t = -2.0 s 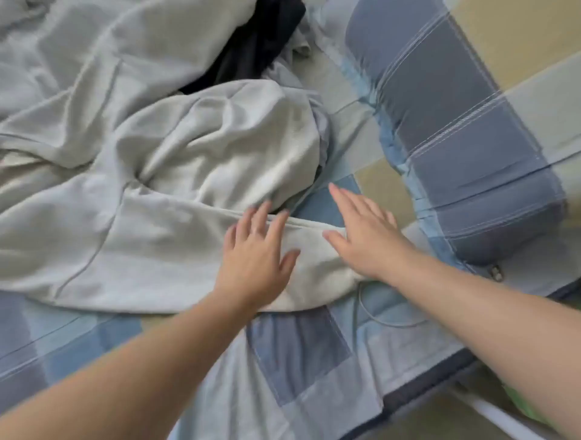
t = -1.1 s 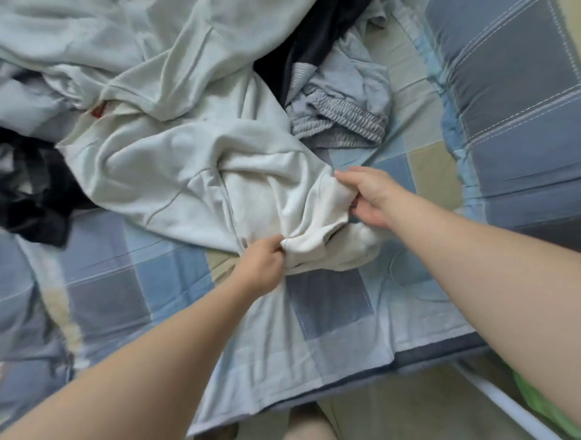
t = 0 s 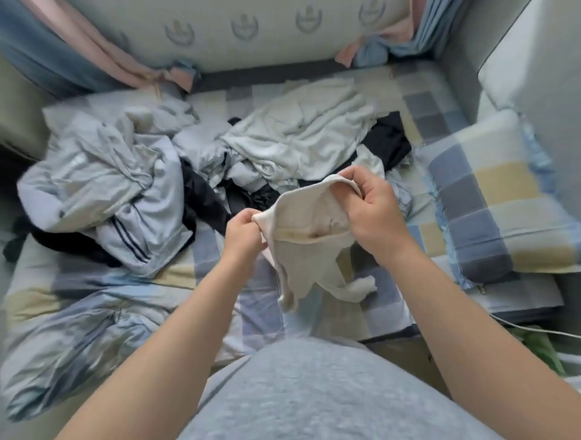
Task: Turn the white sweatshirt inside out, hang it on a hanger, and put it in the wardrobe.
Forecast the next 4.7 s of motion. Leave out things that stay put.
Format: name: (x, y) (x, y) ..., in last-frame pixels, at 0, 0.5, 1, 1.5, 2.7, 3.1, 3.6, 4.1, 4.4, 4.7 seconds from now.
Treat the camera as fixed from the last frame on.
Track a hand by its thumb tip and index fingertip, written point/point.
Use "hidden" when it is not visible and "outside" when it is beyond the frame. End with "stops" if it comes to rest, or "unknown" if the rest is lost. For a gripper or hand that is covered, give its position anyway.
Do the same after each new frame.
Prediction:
white sweatshirt: (309, 240) (252, 217) (172, 174) (182, 207) (235, 247) (250, 250) (265, 258) (236, 248) (218, 248) (220, 235)
left hand: (261, 233)/(268, 224) (225, 177)/(220, 187) outside outside (133, 154)/(155, 154) (172, 178)/(177, 181) (269, 261)/(269, 254) (176, 178)/(198, 193) (157, 144)/(177, 146) (137, 122)/(155, 124)
right hand: (333, 181)/(333, 195) (180, 41)/(190, 62) outside (289, 185)/(288, 195) (318, 212)/(308, 210) (321, 210)/(309, 209) (288, 158)/(282, 170) (298, 180)/(292, 178) (213, 241)/(222, 217) (240, 237)/(240, 239)

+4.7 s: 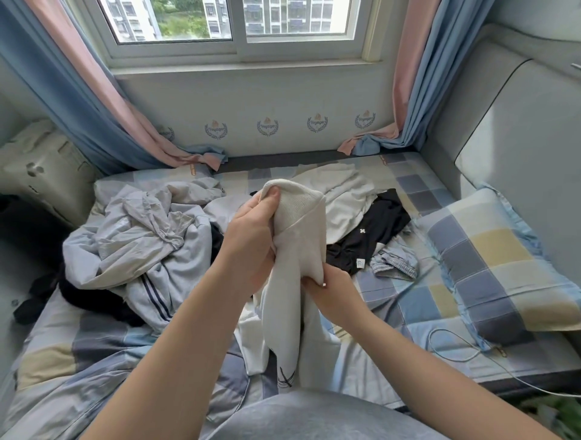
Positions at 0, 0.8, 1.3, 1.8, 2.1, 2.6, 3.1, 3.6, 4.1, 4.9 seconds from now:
white sweatshirt: (292, 277) (332, 315) (329, 294) (337, 297) (327, 296) (294, 287) (297, 298) (351, 321) (336, 321) (280, 302)
left hand: (277, 190)/(299, 191) (335, 297)/(321, 277) (329, 293)/(315, 275) (313, 267)/(319, 263) (292, 236)/(309, 249) (270, 202)/(288, 220) (246, 211)/(240, 209) (349, 308)/(340, 295) (321, 268)/(334, 283) (250, 215)/(273, 228)
right hand: (306, 280)/(307, 281) (338, 228)/(332, 243) (363, 191)/(346, 204) (367, 199)/(348, 213) (377, 221)/(378, 221) (284, 307)/(291, 269) (337, 259)/(354, 276) (348, 220)/(341, 238) (358, 227)/(351, 241) (329, 285)/(331, 296)

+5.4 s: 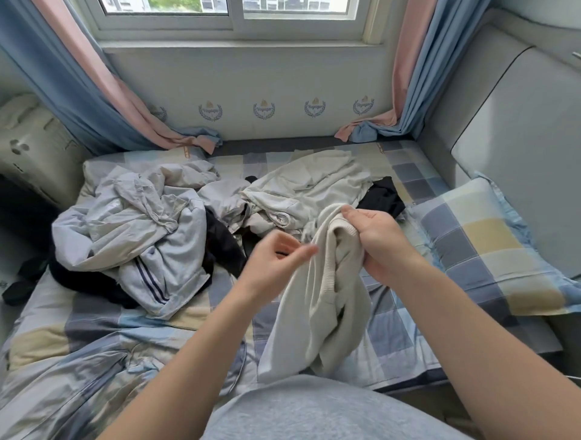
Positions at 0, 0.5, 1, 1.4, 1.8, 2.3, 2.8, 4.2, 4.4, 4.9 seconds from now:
white sweatshirt: (322, 295) (329, 285) (297, 282) (306, 296) (379, 358) outside hidden hidden hidden hidden
left hand: (319, 248)/(302, 250) (273, 234)/(276, 244) (268, 190)/(266, 221) (250, 242)/(257, 235) (333, 296)/(331, 304) outside unknown
right hand: (341, 208)/(330, 227) (349, 228)/(353, 220) (375, 278)/(366, 272) (394, 257)/(380, 258) (499, 352)/(476, 346) outside unknown

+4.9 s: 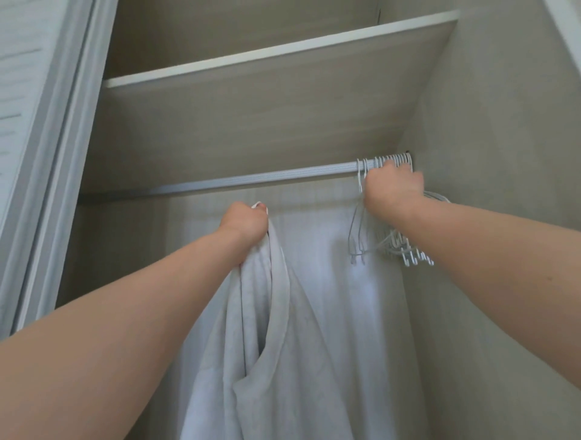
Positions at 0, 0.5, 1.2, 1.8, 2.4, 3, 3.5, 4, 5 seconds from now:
white sweatshirt: (263, 349) (232, 361) outside hidden hidden hidden hidden hidden hidden
white wire hanger: (368, 218) (349, 195) (356, 314) hidden hidden hidden hidden hidden hidden
left hand: (259, 202)/(251, 213) (237, 192)/(231, 209) (95, 113)/(101, 151) unknown
right hand: (381, 190)/(380, 177) (369, 182)/(371, 175) (360, 213)/(350, 217) unknown

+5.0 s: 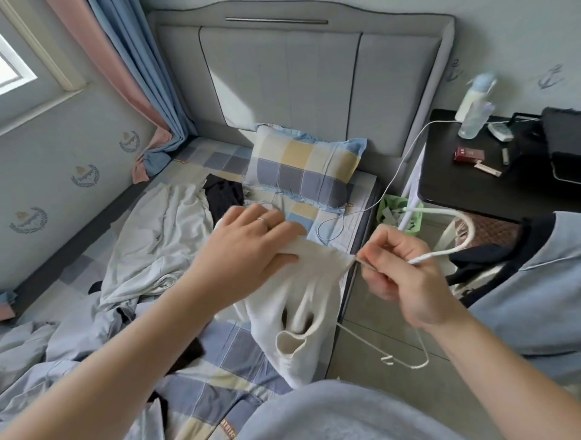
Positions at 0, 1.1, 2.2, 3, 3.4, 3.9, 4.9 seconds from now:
white sweatshirt: (290, 304) (291, 286) (288, 276) (284, 300) (280, 298) (274, 296) (266, 295)
white wire hanger: (381, 290) (384, 268) (375, 267) (341, 238) (320, 202) (305, 198) (279, 224)
left hand: (297, 250)/(298, 228) (243, 224)/(254, 204) (284, 200)/(254, 214) (299, 231)/(300, 231) (277, 213)/(281, 221) (267, 211)/(272, 220) (232, 230)/(234, 244)
right hand: (362, 245)/(373, 264) (389, 228)/(391, 242) (381, 212)/(379, 243) (359, 234)/(354, 231) (312, 290)/(310, 254) (312, 262)/(314, 263) (362, 272)/(363, 281)

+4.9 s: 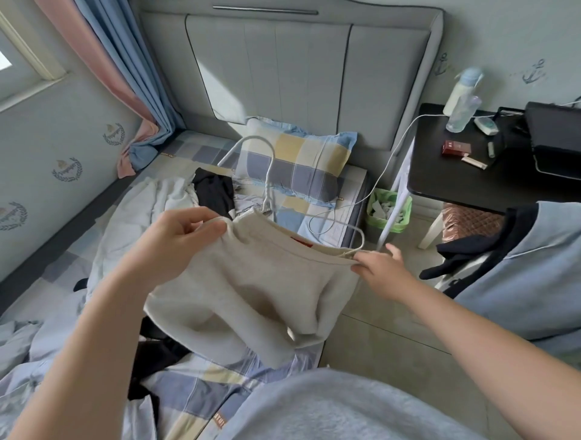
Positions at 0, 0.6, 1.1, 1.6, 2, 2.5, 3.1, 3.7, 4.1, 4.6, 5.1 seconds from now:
white sweatshirt: (259, 286) (283, 287) (300, 285) (279, 277) (276, 285) (290, 295) (291, 294) (281, 278) (293, 270) (405, 285) outside
white wire hanger: (271, 213) (303, 219) (349, 200) (329, 188) (306, 201) (300, 209) (295, 212) (255, 195) (285, 181) (449, 202) outside
left hand: (223, 220)/(225, 234) (255, 226)/(259, 234) (199, 220)/(208, 222) (183, 222)/(195, 218) (192, 238)/(197, 228) (220, 233)/(229, 226) (233, 231)/(234, 230) (194, 219)/(199, 215) (217, 207)/(221, 201) (339, 204)/(350, 197) outside
right hand: (353, 262)/(355, 271) (316, 217)/(311, 222) (346, 189)/(365, 213) (328, 177)/(349, 203) (303, 188)/(322, 211) (296, 200)/(314, 219) (293, 211)/(301, 220) (372, 225)/(373, 225) (372, 205)/(377, 204) (525, 248)/(518, 248) outside

